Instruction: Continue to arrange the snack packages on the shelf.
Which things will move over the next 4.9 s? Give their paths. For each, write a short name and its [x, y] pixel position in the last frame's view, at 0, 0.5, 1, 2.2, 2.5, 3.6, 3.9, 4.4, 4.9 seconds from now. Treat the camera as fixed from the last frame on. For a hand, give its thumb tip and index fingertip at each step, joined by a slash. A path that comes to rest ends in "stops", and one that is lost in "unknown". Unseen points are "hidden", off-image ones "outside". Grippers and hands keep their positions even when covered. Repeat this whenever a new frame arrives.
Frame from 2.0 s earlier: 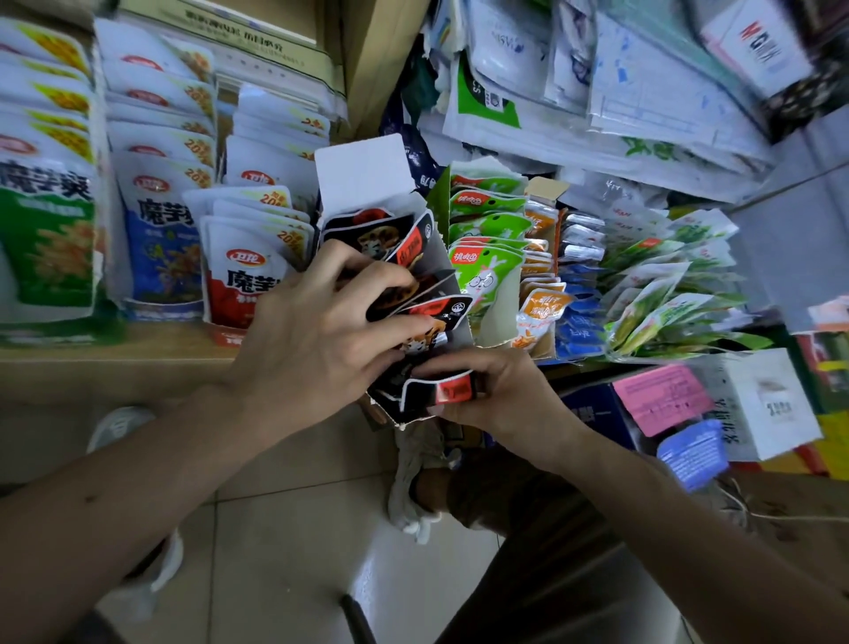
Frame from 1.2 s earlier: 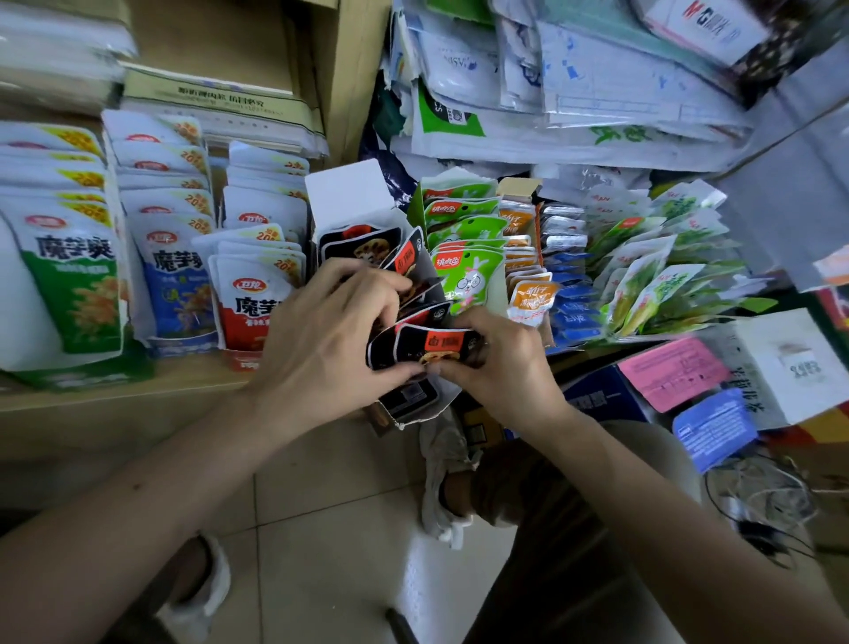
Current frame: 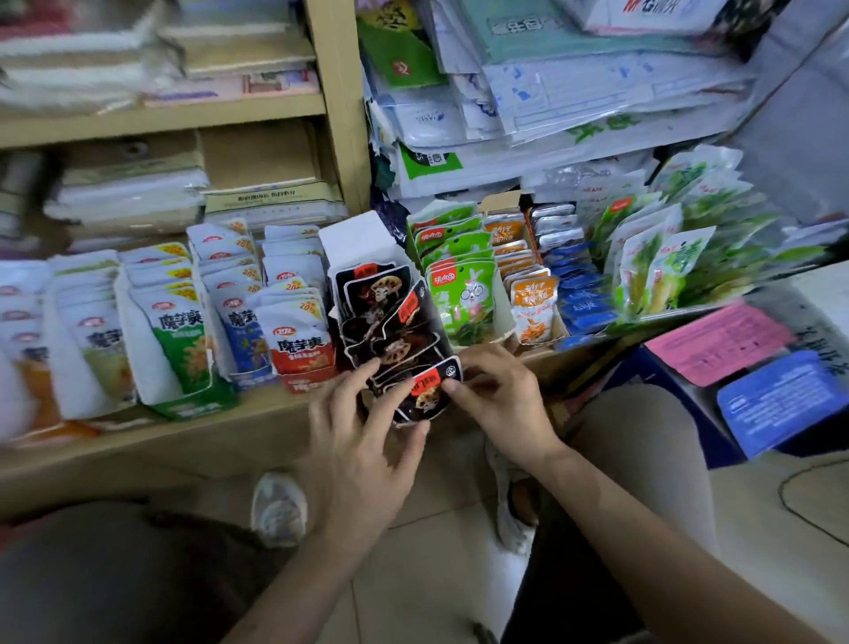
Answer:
black lotus root snack packet: [422, 393] [405, 380] [397, 393] stops
black lotus root snack packet: [405, 313] [405, 313] [405, 313] [395, 314] [397, 318] [388, 303] [401, 295] [394, 316] [394, 321]
left hand: [422, 420]/[407, 381] [375, 393]/[362, 344] [389, 405]/[350, 357] [398, 349]/[380, 341] [387, 358]/[379, 348] [366, 297]/[370, 299] [387, 289]/[394, 278] [382, 264]/[392, 245] [383, 299]/[384, 280]
right hand: [448, 380]/[452, 366] [418, 361]/[443, 375] [416, 383]/[426, 342] [412, 299]/[415, 300] [424, 302]/[417, 294] [426, 317]/[424, 320] [424, 321]/[421, 321] [417, 334]/[422, 272] [425, 342]/[413, 293]

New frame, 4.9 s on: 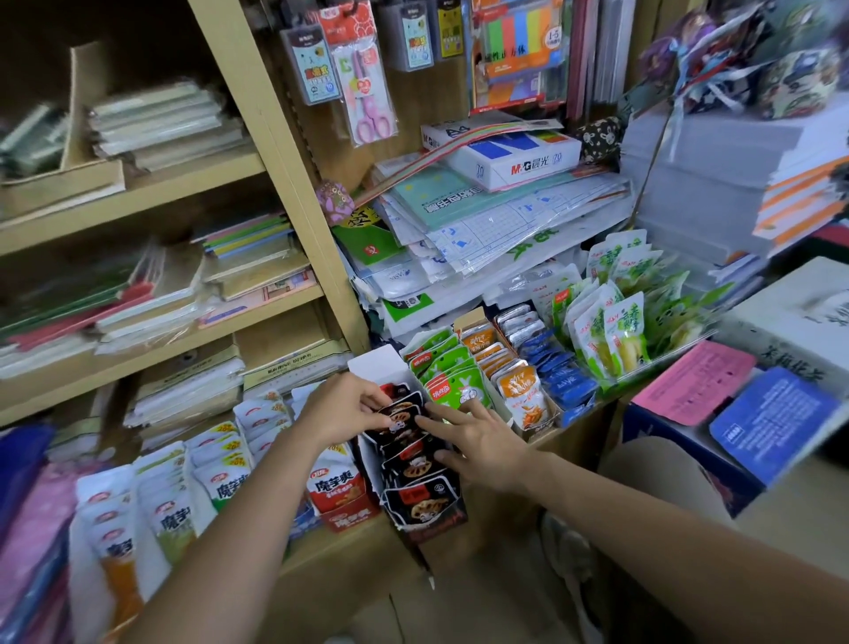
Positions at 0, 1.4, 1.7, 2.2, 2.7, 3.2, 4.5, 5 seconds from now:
black lotus root snack packet: [424, 505] [425, 509] [424, 519] [424, 511] [420, 484] [419, 490] [429, 478] [428, 488]
black lotus root snack packet: [415, 463] [414, 474] [413, 469] [409, 460] [406, 451] [401, 467] [396, 469] [390, 478]
black lotus root snack packet: [406, 440] [408, 440] [422, 444] [434, 450] [407, 426] [374, 456] stops
black lotus root snack packet: [402, 416] [379, 403] stops
left hand: [393, 423]/[391, 407] [389, 445]/[406, 455] [440, 514]/[427, 451] [426, 478]/[415, 482] [406, 448]/[392, 442] [386, 465]/[384, 436] [422, 470]/[377, 435] [423, 473]/[397, 431]
right hand: [435, 451]/[416, 412] [450, 512]/[465, 512] [453, 527]/[448, 523] [451, 517]/[452, 513] [433, 457]/[442, 455] [438, 468]/[419, 423] [418, 478]/[417, 409] [437, 468]/[429, 407]

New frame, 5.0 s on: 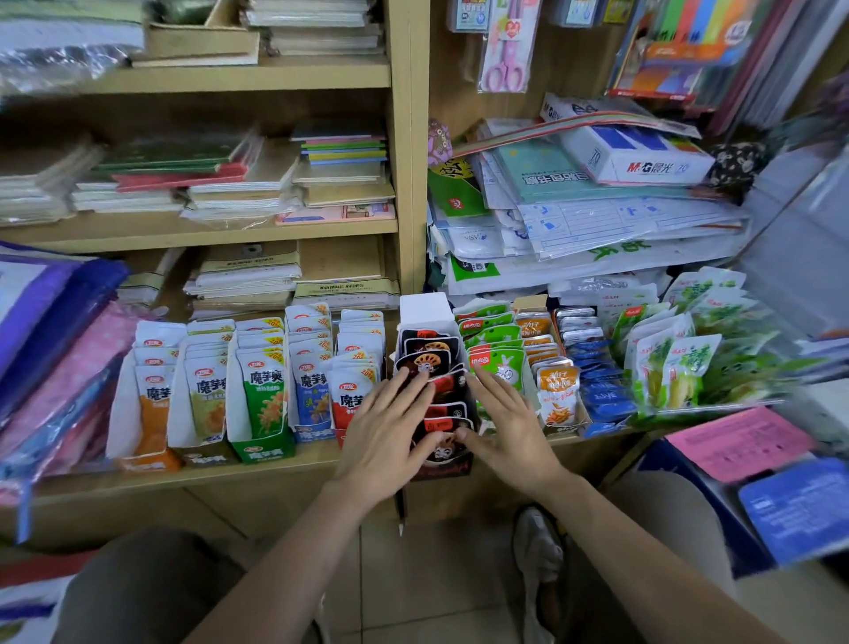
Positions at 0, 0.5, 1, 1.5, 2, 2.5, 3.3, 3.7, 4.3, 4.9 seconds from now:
black lotus root snack packet: [443, 442] [433, 418] [433, 418] [433, 418] [433, 418] [433, 418] hidden hidden hidden [435, 404]
dark snack display box with white flap: [434, 389] [434, 389] [429, 371] stops
left hand: [445, 427]/[432, 381] [404, 422]/[393, 379] [419, 469]/[412, 424] [349, 421]/[329, 380] [350, 394]/[336, 351] [332, 378]/[330, 367] [301, 387]/[291, 335] [271, 387]/[233, 356] [264, 399]/[235, 359] [379, 412]/[374, 376]
right hand: [459, 427]/[469, 369] [458, 447]/[472, 383] [452, 464]/[472, 408] [401, 462]/[395, 406] [376, 403]/[374, 355] [358, 370]/[369, 366] [358, 393]/[359, 343] [356, 393]/[357, 344] [350, 398]/[345, 340] [455, 404]/[454, 385]

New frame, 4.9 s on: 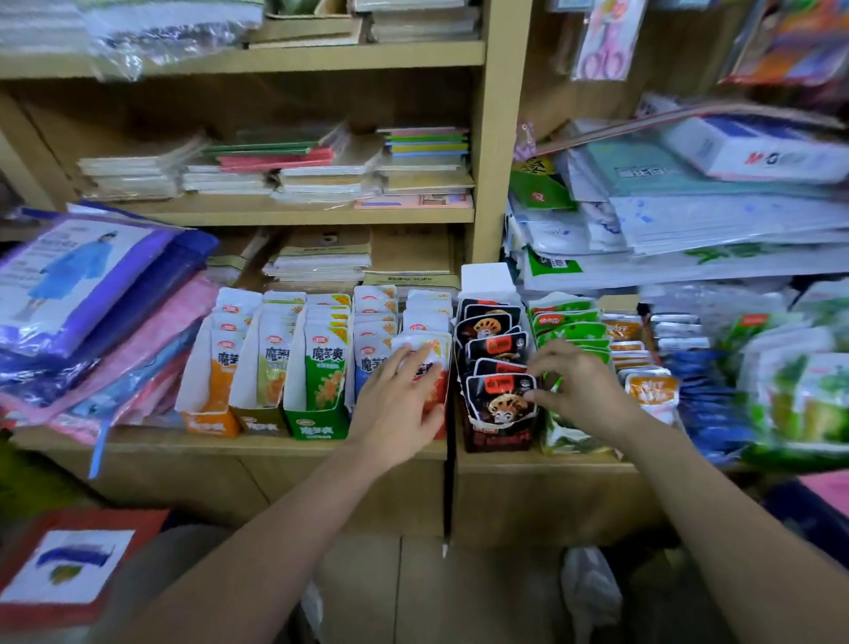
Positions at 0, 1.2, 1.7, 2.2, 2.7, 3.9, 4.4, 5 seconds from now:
black lotus root snack packet: [503, 400] [498, 416] [494, 426] [496, 429] [496, 434] [491, 412] [490, 423] [493, 408]
black lotus root snack packet: [497, 349] [506, 364] [506, 370] [515, 374] [516, 375] [502, 366] [507, 369] [508, 337]
left hand: [441, 400]/[438, 362] [502, 343]/[499, 345] [491, 354]/[502, 355] [509, 406]/[517, 383] [502, 404]/[513, 383] [486, 369]/[497, 351] [481, 399]/[491, 399] [477, 356]/[476, 360]
right hand: [527, 401]/[527, 380] [535, 427]/[535, 419] [544, 443]/[512, 419] [540, 444]/[514, 424] [545, 448]/[518, 431] [529, 437]/[508, 418] [539, 439]/[508, 423] [521, 402]/[516, 390]

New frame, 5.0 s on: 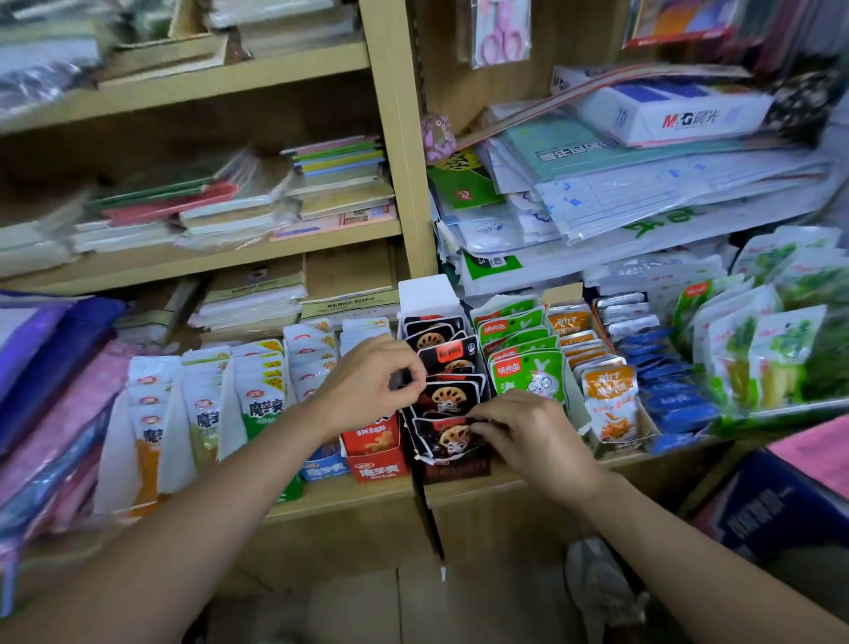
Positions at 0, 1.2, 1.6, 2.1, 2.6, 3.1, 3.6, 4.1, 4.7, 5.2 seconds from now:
black lotus root snack packet: [448, 437] [437, 425] [440, 422] [441, 424] [441, 424] [441, 424] [440, 434] [453, 428] stops
black lotus root snack packet: [450, 357] [440, 356] [431, 360] [435, 354] [435, 354] [427, 364] [435, 373] stops
left hand: [421, 385]/[420, 390] [418, 418]/[415, 396] [423, 408]/[427, 369] [430, 412]/[436, 358] [429, 410]/[431, 355] [431, 414]/[409, 364] [423, 505]/[430, 466] [425, 463]/[416, 427] [408, 406]/[414, 393] [422, 380]/[430, 379]
right hand: [474, 427]/[467, 415] [456, 376]/[454, 373] [449, 350]/[452, 354] [466, 329]/[461, 330] [450, 334]/[434, 320] [459, 382]/[447, 358] [439, 458]/[430, 399] [480, 407]/[479, 393] [477, 419]/[470, 379] [476, 423]/[461, 410]

